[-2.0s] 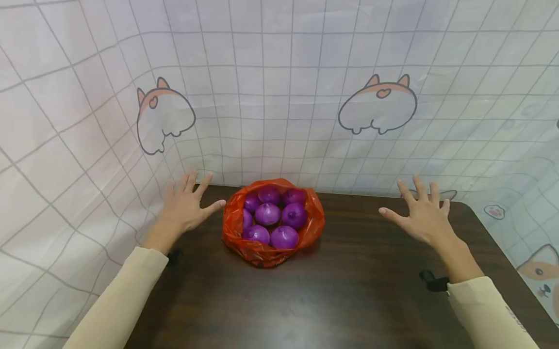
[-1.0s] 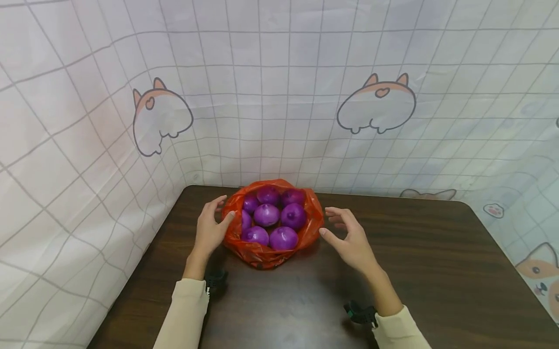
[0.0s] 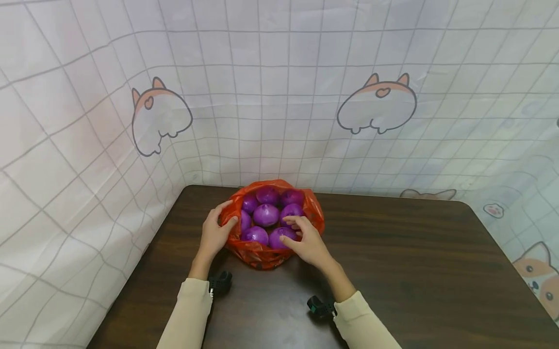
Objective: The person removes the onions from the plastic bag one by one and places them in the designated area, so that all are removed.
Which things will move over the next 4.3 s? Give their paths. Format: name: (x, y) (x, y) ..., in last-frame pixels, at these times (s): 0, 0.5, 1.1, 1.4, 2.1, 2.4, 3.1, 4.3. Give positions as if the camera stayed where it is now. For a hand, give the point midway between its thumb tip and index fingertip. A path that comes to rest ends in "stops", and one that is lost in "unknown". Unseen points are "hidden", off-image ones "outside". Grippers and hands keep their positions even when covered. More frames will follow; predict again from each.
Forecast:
purple onion: (281, 238) (282, 238) (282, 238) (285, 231) (307, 208) (324, 203) (337, 205) (345, 204)
right hand: (281, 227) (280, 234) (280, 234) (282, 227) (305, 206) (321, 201) (336, 202) (341, 201)

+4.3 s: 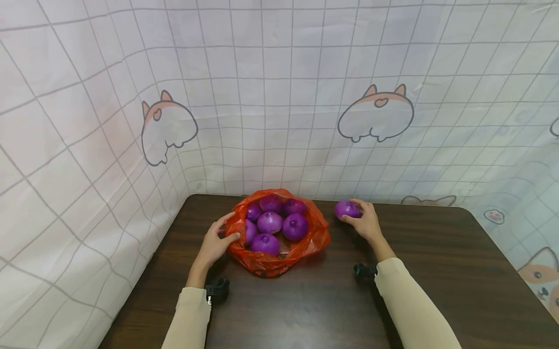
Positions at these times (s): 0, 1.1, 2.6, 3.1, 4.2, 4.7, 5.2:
right hand: (343, 207) (342, 205) (342, 192) (296, 203) (267, 229) (264, 237) (263, 239)

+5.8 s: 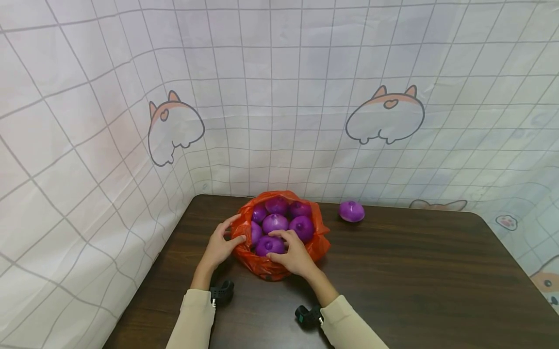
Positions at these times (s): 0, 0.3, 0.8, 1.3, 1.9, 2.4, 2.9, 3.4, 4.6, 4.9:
purple onion: (270, 246) (270, 245) (276, 237) (287, 223) (311, 210) (329, 206) (347, 205) (369, 206) (383, 218) (382, 220)
right hand: (268, 242) (268, 240) (274, 231) (286, 218) (311, 206) (330, 202) (347, 200) (367, 203) (378, 211) (377, 213)

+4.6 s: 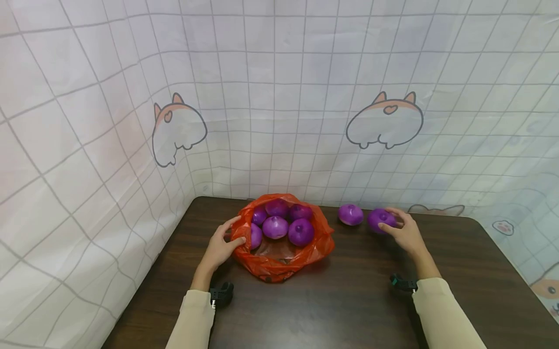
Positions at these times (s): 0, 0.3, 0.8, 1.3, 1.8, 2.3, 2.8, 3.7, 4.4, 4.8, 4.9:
right hand: (377, 214) (376, 216) (376, 212) (373, 210) (373, 210) (374, 211) (377, 212) (366, 192) (306, 207) (293, 219) (293, 220)

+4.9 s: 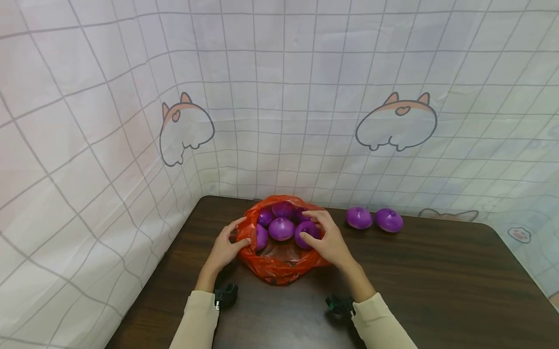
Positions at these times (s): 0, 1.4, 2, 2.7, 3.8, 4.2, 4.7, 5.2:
purple onion: (307, 235) (302, 243) (303, 237) (326, 219) (378, 237) (378, 241) (368, 241) (364, 238)
right hand: (300, 222) (297, 239) (297, 233) (322, 216) (370, 233) (371, 236) (360, 236) (357, 233)

